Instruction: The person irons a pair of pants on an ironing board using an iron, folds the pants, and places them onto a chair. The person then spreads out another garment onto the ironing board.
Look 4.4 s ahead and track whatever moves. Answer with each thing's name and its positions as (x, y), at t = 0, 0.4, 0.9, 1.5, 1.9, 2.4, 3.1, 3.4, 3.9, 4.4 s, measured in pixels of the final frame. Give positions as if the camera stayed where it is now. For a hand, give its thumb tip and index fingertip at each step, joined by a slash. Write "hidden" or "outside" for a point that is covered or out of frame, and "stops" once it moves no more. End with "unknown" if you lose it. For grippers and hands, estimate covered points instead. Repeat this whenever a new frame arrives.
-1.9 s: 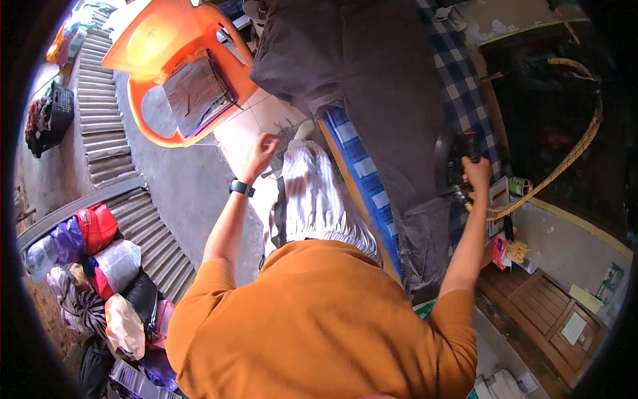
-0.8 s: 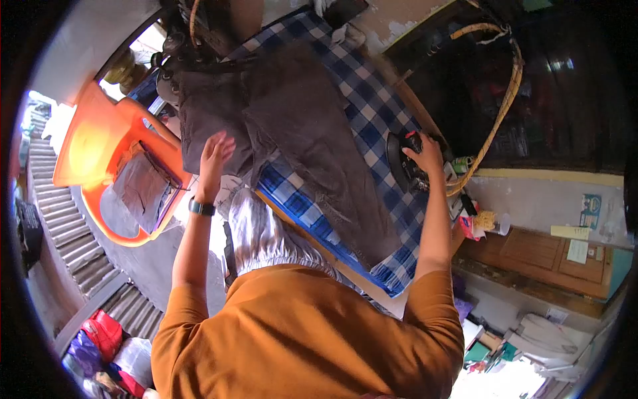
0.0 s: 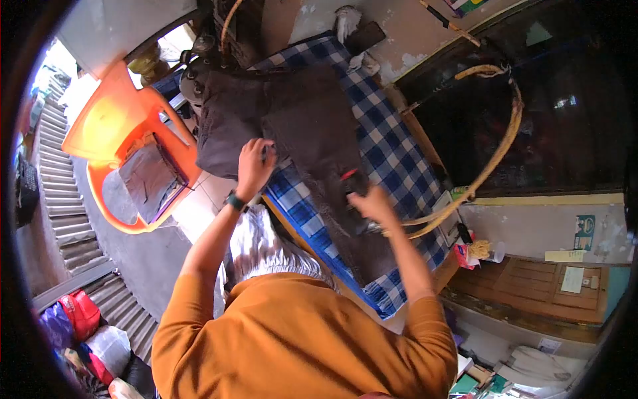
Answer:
dark gray pants: (304, 135) (311, 133) (297, 128) (308, 143) (308, 143) (308, 143) (308, 143) (308, 143) (307, 136) (313, 153)
black steam iron: (352, 199) (366, 174) (314, 163) (346, 239) (378, 215) (359, 255) (323, 201) (381, 193) (409, 212) (409, 212)
left hand: (271, 154)/(268, 143) (281, 109)/(267, 103) (267, 115)/(262, 114) (194, 150)/(195, 146) (233, 187)/(233, 181) (235, 190)/(236, 183) (307, 223)/(311, 207) outside/(432, 390) outside (309, 173)/(318, 157)
right hand: (353, 197)/(362, 188) (366, 167)/(372, 174) (316, 153)/(326, 145) (345, 248)/(351, 238) (386, 211)/(390, 218) (368, 257)/(375, 259) (331, 202)/(340, 202) (384, 187)/(390, 192) (385, 257)/(395, 258) (437, 273)/(451, 276)

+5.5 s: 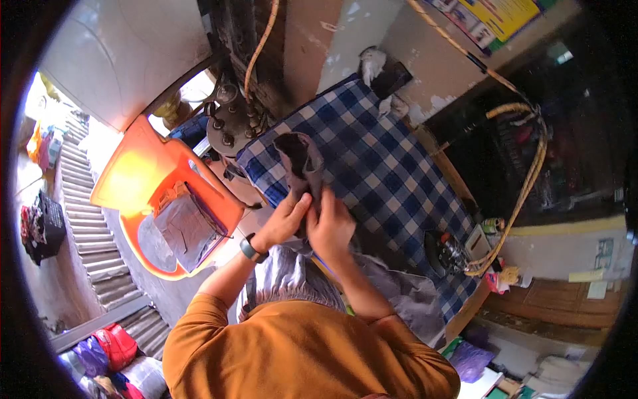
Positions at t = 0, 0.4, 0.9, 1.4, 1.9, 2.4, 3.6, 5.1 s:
dark gray pants: (319, 214) (332, 247) (371, 239) (455, 248) (495, 250) (517, 250) (357, 234) (357, 234)
left hand: (307, 195)/(314, 187) (357, 210)/(364, 196) unknown
right hand: (312, 199)/(328, 177) (380, 306)/(410, 274) (433, 298)/(445, 289) unknown

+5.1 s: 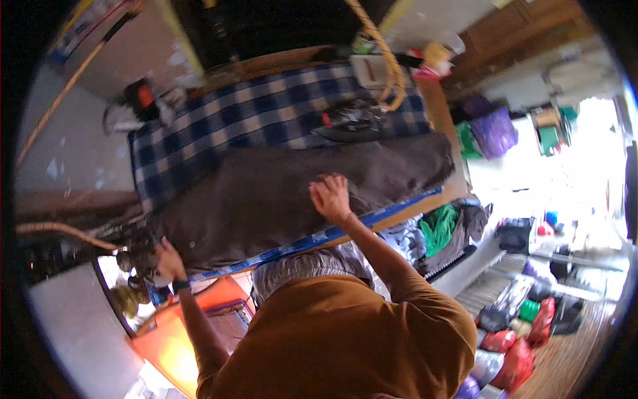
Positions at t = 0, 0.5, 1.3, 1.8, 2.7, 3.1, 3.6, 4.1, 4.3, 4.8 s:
dark gray pants: (294, 195) (310, 189) (285, 188) (285, 188) (285, 188) (285, 188) (285, 188) (272, 189) (273, 175) (260, 180)
black steam iron: (350, 122) (350, 122) (350, 122) (345, 123) (263, 155) (244, 157) (240, 182) (268, 206) (259, 241) (248, 240)
left hand: (163, 239)/(160, 247) (225, 218)/(201, 215) (299, 172)/(279, 155) (349, 232)/(342, 213) (155, 210)/(153, 213) (146, 231)/(144, 236) (163, 257)/(164, 263) (172, 270)/(179, 270) (175, 269)/(180, 267) (169, 269)/(174, 268)
right hand: (315, 190)/(316, 185) (450, 168)/(447, 175) (441, 126)/(449, 130) (346, 124)/(345, 110) (250, 155)/(260, 148) (229, 170)/(232, 146) (226, 192)/(229, 176) (262, 219)/(257, 201) (254, 252)/(241, 235) (238, 254)/(228, 238)

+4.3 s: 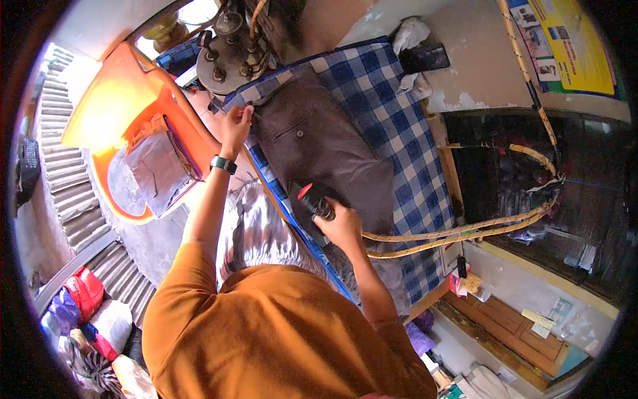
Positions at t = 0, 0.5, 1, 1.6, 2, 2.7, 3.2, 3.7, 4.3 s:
dark gray pants: (339, 180) (338, 172) (326, 189) stops
black steam iron: (314, 207) (318, 199) (291, 134) (361, 180) (313, 208) (378, 232) (392, 250) (376, 204) (356, 265)
left hand: (250, 106)/(248, 109) (253, 101)/(252, 105) (226, 93)/(226, 92) (288, 105)/(270, 95) (282, 78)/(267, 67) (280, 157)/(276, 154) (274, 152)/(274, 151) (255, 92)/(255, 94) (235, 93)/(239, 86)
right hand: (318, 215)/(327, 195) (317, 202)/(326, 184) (283, 136)/(292, 129) (367, 182)/(375, 177) (316, 225)/(336, 205) (379, 251)/(394, 234) (398, 260)/(401, 262) (387, 210)/(391, 208) (363, 277)/(369, 273)

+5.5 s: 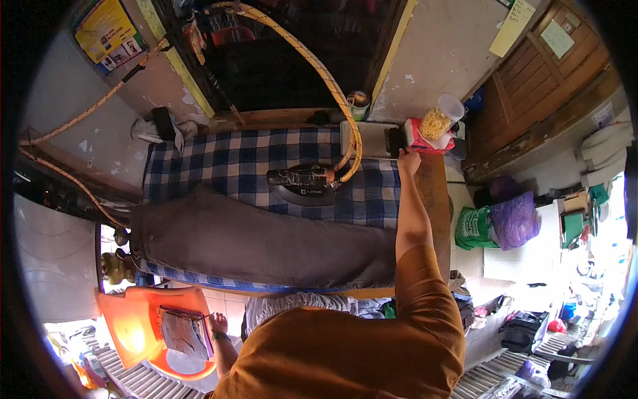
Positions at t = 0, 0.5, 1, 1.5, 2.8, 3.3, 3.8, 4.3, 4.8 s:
black steam iron: (302, 185) (302, 185) (302, 185) (297, 189) (302, 210) (334, 192) (244, 254) (282, 274) (312, 214)
small black phone: (396, 141) (431, 167) (422, 158) stops
left hand: (208, 312)/(211, 312) (230, 299)/(232, 298) (222, 295)/(226, 295) (220, 270)/(221, 273) (187, 237)/(190, 231) (269, 267)/(265, 251) (255, 308)/(257, 301) (221, 339)/(224, 330) (209, 321)/(215, 312)
right hand: (402, 149)/(406, 150) (423, 167)/(426, 174) (346, 155)/(353, 143) (295, 191)/(297, 177) (263, 189)/(265, 164) (332, 194)/(331, 173) (228, 248)/(237, 232) (276, 281)/(274, 268) (300, 215)/(315, 210)

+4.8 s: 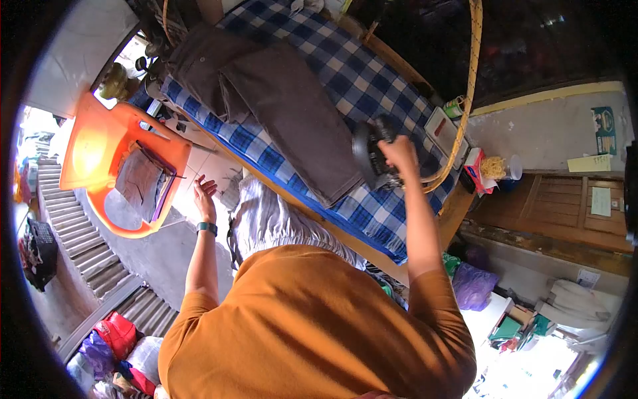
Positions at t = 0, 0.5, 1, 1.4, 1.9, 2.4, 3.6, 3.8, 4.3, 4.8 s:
dark gray pants: (279, 100) (268, 92) (293, 123) (293, 137) (305, 141) (313, 164) (294, 133) (289, 130) (268, 120) (271, 89)
black steam iron: (377, 152) (405, 157) (405, 157) (405, 157) (405, 157) (405, 157) (398, 135) (362, 130) (322, 143) (238, 109)
left hand: (195, 182)/(205, 176) (207, 161)/(216, 157) (198, 83)/(204, 87) (198, 80)/(196, 80) (197, 73)/(200, 75) outside (218, 136)/(215, 138) (228, 133)/(222, 140) (222, 139)/(221, 144) (196, 52)/(192, 53)
right hand: (378, 144)/(389, 150) (336, 181)/(355, 186) (449, 249)/(454, 237) (435, 265)/(434, 259) (396, 274)/(413, 261) (446, 270)/(451, 263) (391, 119)/(399, 122) (349, 122)/(371, 111) (305, 134)/(319, 131) (216, 99)/(237, 93)

